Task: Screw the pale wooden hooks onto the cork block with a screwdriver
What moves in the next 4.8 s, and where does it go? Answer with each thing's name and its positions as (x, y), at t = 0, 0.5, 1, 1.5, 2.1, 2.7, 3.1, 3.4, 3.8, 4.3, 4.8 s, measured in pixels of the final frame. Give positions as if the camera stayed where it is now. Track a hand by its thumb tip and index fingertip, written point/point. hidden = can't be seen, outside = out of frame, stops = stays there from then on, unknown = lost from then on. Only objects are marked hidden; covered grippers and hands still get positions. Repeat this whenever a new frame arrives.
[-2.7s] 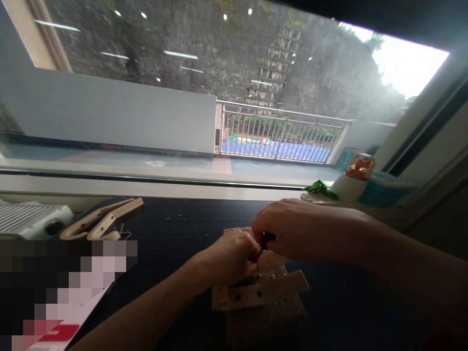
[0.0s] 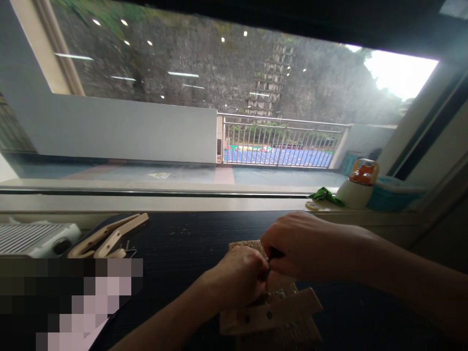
left hand: (261, 281)/(260, 292) (262, 281)/(258, 294) (262, 282)/(257, 297) (259, 271)/(260, 286) (256, 277)/(256, 291) (260, 283)/(254, 291) stops
right hand: (276, 262)/(279, 269) (285, 266)/(280, 274) (290, 265)/(286, 274) (280, 259)/(285, 267) (276, 261)/(283, 267) (282, 267)/(282, 270) (273, 261)/(279, 261) (282, 260)/(281, 273) (283, 261)/(272, 263) (275, 257)/(273, 260) (266, 255)/(278, 260)

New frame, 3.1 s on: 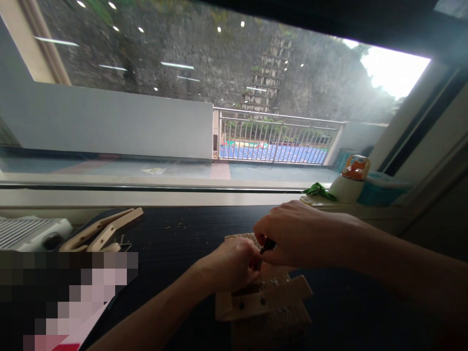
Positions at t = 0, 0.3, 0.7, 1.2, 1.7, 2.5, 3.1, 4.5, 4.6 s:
right hand: (268, 251)/(273, 251) (276, 249)/(275, 261) (277, 250)/(267, 252) (269, 247)/(268, 250) (260, 245)/(272, 250) (263, 250)/(268, 255) (265, 248)/(273, 256) (270, 249)/(264, 254) (279, 252)/(268, 261)

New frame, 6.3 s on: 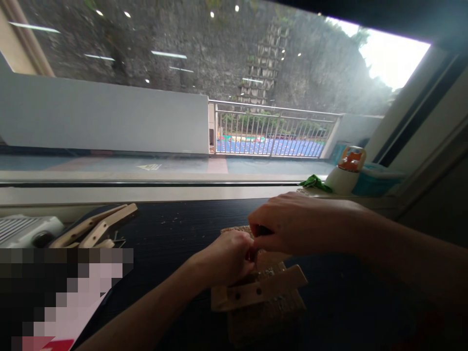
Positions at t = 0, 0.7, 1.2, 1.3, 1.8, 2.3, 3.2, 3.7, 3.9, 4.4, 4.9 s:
right hand: (264, 240)/(268, 243) (275, 244)/(264, 246) (261, 239)/(269, 240) (265, 241)/(262, 242) (263, 241)/(263, 239) (261, 238)/(274, 243) (277, 244)/(278, 255) (275, 243)/(261, 243) (270, 238)/(270, 246) (272, 246)/(274, 253) (270, 243)/(275, 247)

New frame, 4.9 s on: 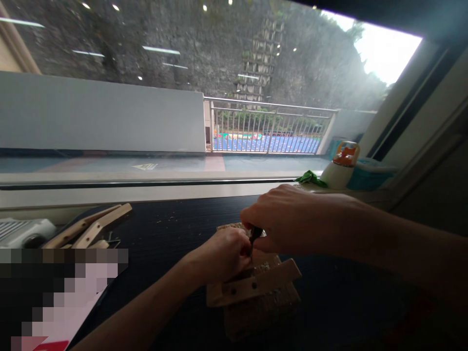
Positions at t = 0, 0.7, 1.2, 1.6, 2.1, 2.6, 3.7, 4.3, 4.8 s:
right hand: (264, 239)/(269, 242) (268, 239)/(262, 243) (260, 235)/(264, 237) (258, 234)/(262, 237) (255, 233)/(268, 236) (258, 238)/(265, 244) (266, 241)/(267, 247) (265, 236)/(260, 240) (256, 236)/(263, 239)

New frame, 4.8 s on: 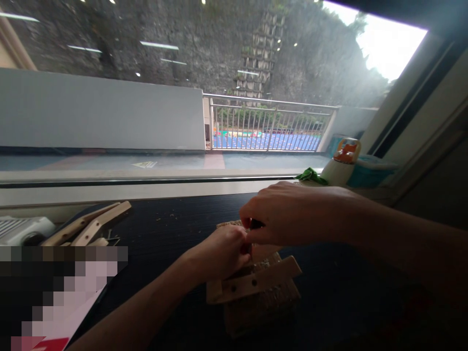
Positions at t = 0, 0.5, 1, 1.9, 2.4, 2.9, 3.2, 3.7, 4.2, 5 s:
small black-handled screwdriver: (254, 225) (253, 225) (253, 224) (253, 225) (256, 224) (249, 229) (252, 227) (253, 235) (256, 230) (252, 231)
left hand: (249, 256)/(248, 263) (248, 253)/(248, 261) (249, 255)/(248, 261) (251, 256)/(248, 263) (250, 255)/(249, 263) (252, 256)/(254, 256) (250, 257)/(245, 265) (249, 256)/(249, 261) (249, 255)/(244, 264) (249, 255)/(249, 260)
right hand: (257, 233)/(264, 237) (257, 229)/(268, 236) (256, 232)/(264, 238) (255, 229)/(264, 236) (256, 228)/(271, 235) (257, 235)/(261, 242) (261, 235)/(265, 240) (265, 237)/(270, 247) (265, 234)/(262, 238) (261, 234)/(267, 242)

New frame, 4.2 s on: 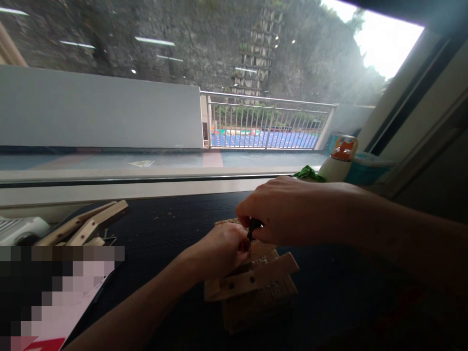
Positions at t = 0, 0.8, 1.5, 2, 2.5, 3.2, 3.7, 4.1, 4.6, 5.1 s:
right hand: (262, 231)/(259, 235) (257, 231)/(264, 239) (255, 227)/(259, 238) (267, 229)/(267, 239) (260, 225)/(262, 231) (265, 235)/(261, 236) (248, 230)/(263, 236) (254, 234)/(266, 241) (257, 232)/(260, 239) (262, 228)/(264, 236)

